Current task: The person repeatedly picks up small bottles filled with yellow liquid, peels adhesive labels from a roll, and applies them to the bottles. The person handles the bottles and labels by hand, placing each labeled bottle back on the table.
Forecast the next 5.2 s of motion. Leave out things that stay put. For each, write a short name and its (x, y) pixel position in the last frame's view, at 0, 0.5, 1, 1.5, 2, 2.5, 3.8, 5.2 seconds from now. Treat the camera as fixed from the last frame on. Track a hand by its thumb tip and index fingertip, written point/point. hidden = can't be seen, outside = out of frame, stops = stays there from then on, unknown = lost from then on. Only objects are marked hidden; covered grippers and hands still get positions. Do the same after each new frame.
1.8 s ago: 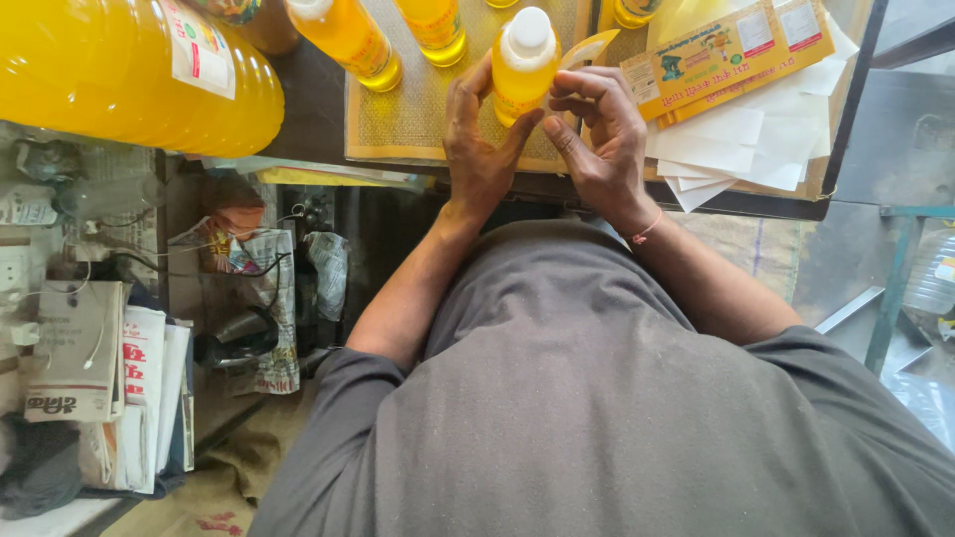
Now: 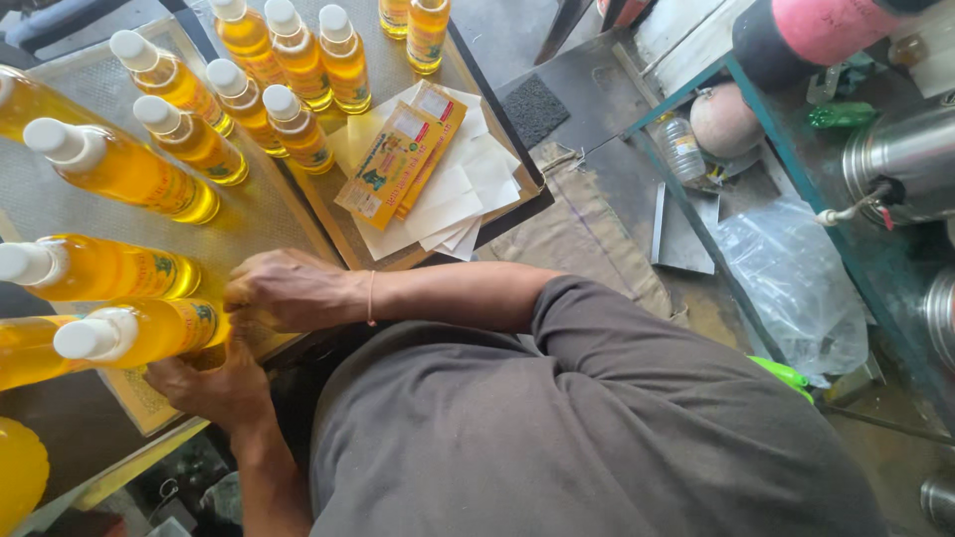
small bottle of yellow liquid with white cap: (149, 331) (123, 322) (121, 332) (152, 319) (149, 319) (117, 315) (98, 279) (98, 279)
small bottle of yellow liquid with white cap: (36, 104) hidden hidden hidden (211, 257) (203, 236) stops
yellow adhesive label with white back: (391, 164) (391, 164) (391, 164) (391, 164) (391, 164) (391, 164) (357, 206) (316, 248)
glossy label backing sheet: hidden hidden hidden hidden hidden hidden (341, 220) (322, 261)
left hand: (243, 316)/(177, 328) (233, 329)/(143, 350) (231, 324)/(132, 349) (242, 311)/(154, 329) (242, 304)/(146, 322) (212, 324)/(111, 355) (302, 282)/(305, 271) (327, 283)/(312, 258)

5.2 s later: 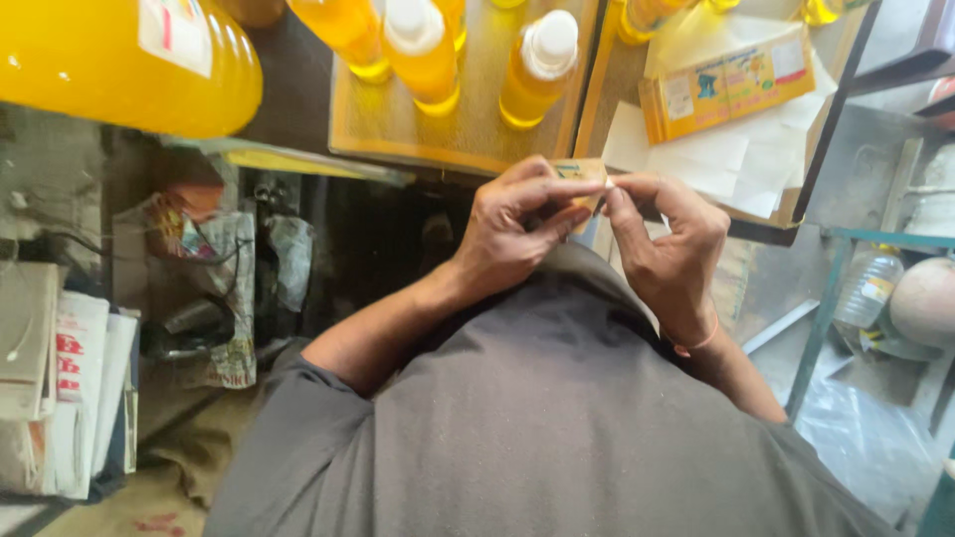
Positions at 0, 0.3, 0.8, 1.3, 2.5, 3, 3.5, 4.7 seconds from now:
yellow adhesive label with white back: (579, 176) (650, 225) (660, 231) (628, 234) (655, 190) (638, 198) (635, 203) (628, 207)
glossy label backing sheet: (600, 194) (614, 213) (626, 201) (619, 209) (671, 153) (671, 174) (643, 175) (647, 163)
left hand: (585, 215)/(596, 186) (596, 215)/(605, 209) (603, 217)/(604, 214) (583, 210)/(590, 210) (554, 201)/(556, 199) (427, 219)/(455, 202) (409, 215)/(465, 184) (404, 224)/(468, 184)
right hand: (613, 191)/(612, 184) (623, 222)/(626, 210) (623, 229)/(628, 211) (635, 207)/(631, 200) (716, 142)/(698, 149) (731, 162)/(730, 171) (707, 162)/(707, 171) (712, 153)/(714, 163)

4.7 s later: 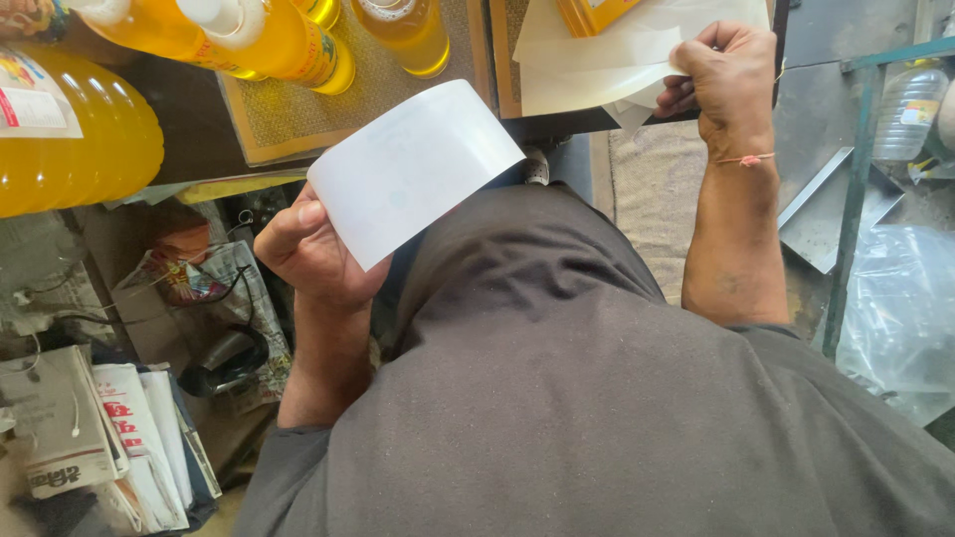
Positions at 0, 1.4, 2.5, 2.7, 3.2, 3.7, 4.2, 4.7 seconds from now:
yellow adhesive label with white back: (413, 172) (488, 187) (520, 175) (512, 180) (503, 181) (458, 106) (418, 67) (416, 49)
glossy label backing sheet: (600, 78) (648, 97) stops
left hand: (300, 214)/(366, 152) (352, 213)/(437, 156) (424, 184)/(428, 173) (436, 182)/(422, 176) (429, 182)/(416, 175) (382, 126)/(376, 128) (358, 92)/(346, 96) (352, 81)/(339, 89)
right hand: (678, 48)/(680, 60) (585, 139)/(626, 121) (632, 182)/(632, 180) (625, 185)/(626, 184) (623, 177)/(624, 175) (546, 67)/(551, 76) (531, 6)/(549, 48) outside/(529, 4)

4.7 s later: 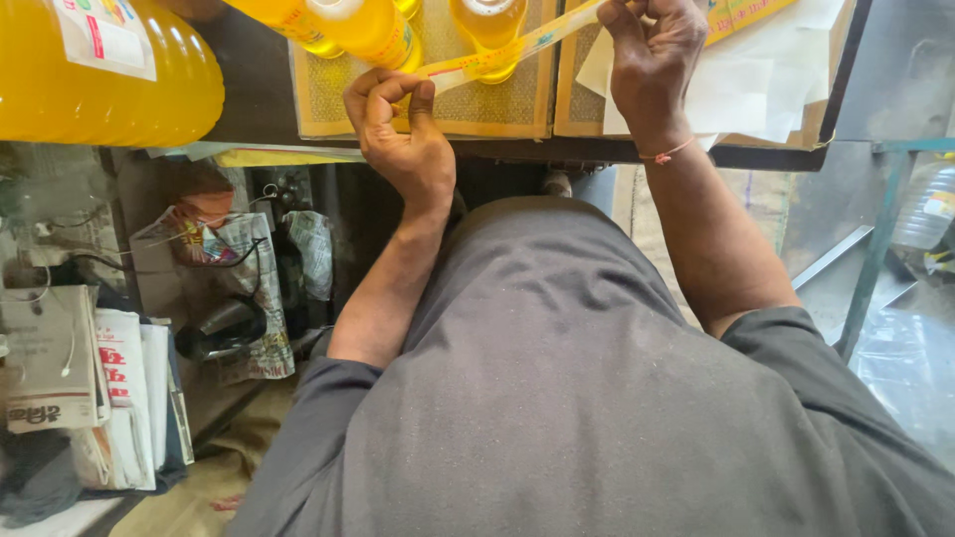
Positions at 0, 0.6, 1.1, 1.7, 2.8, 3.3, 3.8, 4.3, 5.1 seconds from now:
small bottle of yellow liquid with white cap: (489, 33) (489, 33) (491, 115) hidden (561, 91) (546, 84) (540, 86) (517, 55) outside
yellow adhesive label with white back: (500, 55) (492, 64) (527, 165) (613, 90) (592, 120) (558, 103) (543, 108) (538, 82) (481, 2)
left hand: (434, 79)/(419, 86) (509, 143)/(499, 100) (552, 143)/(507, 84) (530, 114)/(508, 69) (572, 70)/(567, 20) (573, 63)/(568, 12) (576, 85)/(548, 2) (554, 92)/(495, 26) (591, 128)/(583, 100)
right hand: (604, 1)/(617, 22) (545, 8)/outside (515, 73)/(489, 22) (525, 85)/(514, 14) (533, 148)/(586, 67) (507, 122)/(523, 22) (499, 133)/(512, 52) (538, 150)/(558, 91) (796, 120)/(824, 113)

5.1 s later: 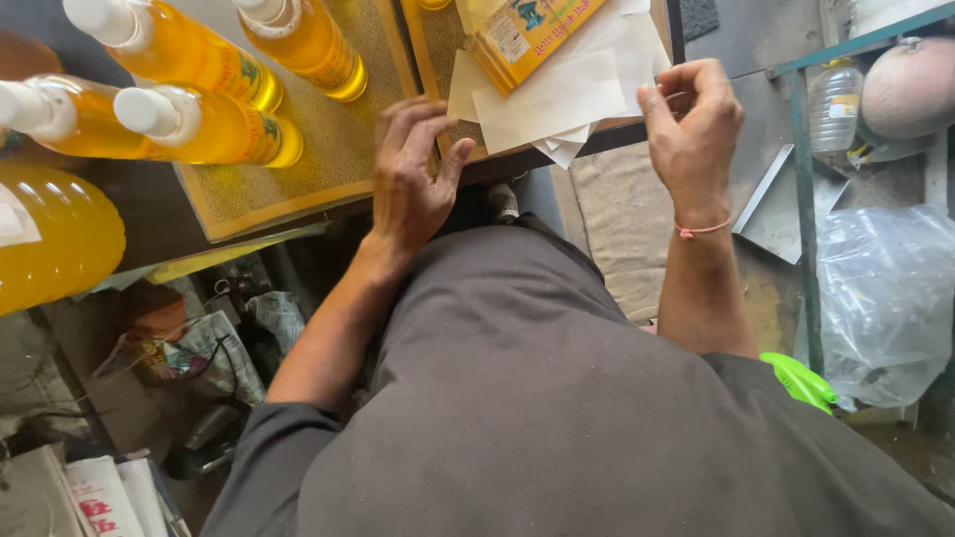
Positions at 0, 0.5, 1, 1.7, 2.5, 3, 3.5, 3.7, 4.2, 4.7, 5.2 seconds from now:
stack of yellow printed labels: (537, 33) (505, 34) (487, 33) (375, 114) stops
bunch of white backing papers: (575, 87) (575, 87) (592, 60) (576, 55) (586, 95) (603, 116) (595, 121) (603, 131) (608, 144) (562, 156) (569, 125)
left hand: (466, 144)/(449, 121) (528, 179)/(531, 124) (530, 181)/(540, 104) (542, 172)/(554, 104) (545, 148)/(543, 34) (576, 168)/(580, 50) (557, 161)/(583, 58) (545, 157)/(587, 65) (543, 147)/(588, 83) (539, 143)/(560, 123) (555, 137)/(559, 128)
right hand: (644, 85)/(664, 73) (534, 30)/outside outside/(506, 3) unknown

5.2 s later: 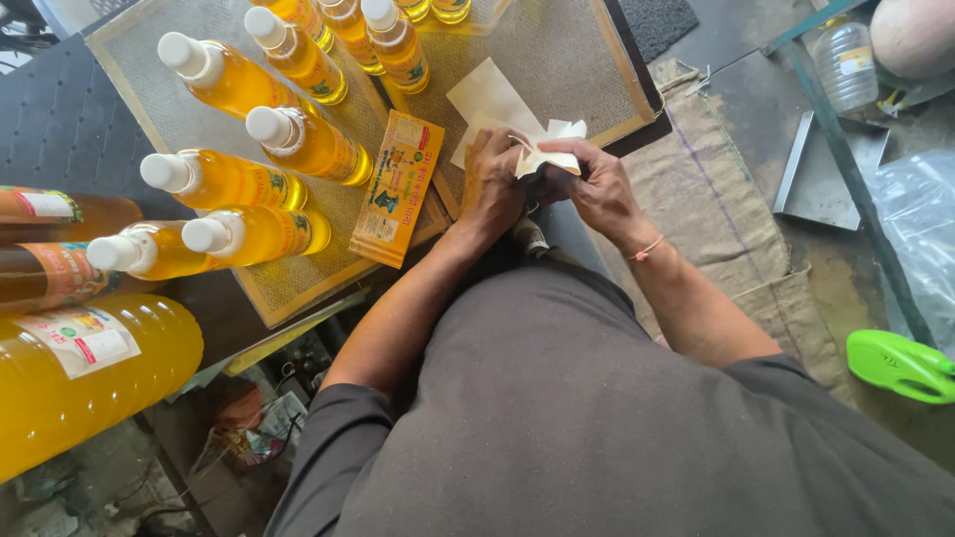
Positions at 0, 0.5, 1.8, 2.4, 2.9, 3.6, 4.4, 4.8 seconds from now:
bunch of white backing papers: (540, 146) (533, 139) (480, 123) (483, 163) (493, 176) (511, 196) (518, 188) (515, 185)
left hand: (537, 170)/(538, 162) (538, 186)/(530, 159) (504, 122)/(489, 104) (459, 105)/(474, 145) (474, 131)/(505, 123) (474, 152)/(532, 143) (502, 177)/(518, 153) (507, 175)/(520, 156)
right hand: (553, 172)/(545, 155) (539, 147)/(532, 150) (528, 137)/(525, 123) (483, 218)/(516, 145) (488, 267)/(476, 159) (486, 201)/(498, 169) (486, 181)/(502, 172) (482, 194)/(487, 156)

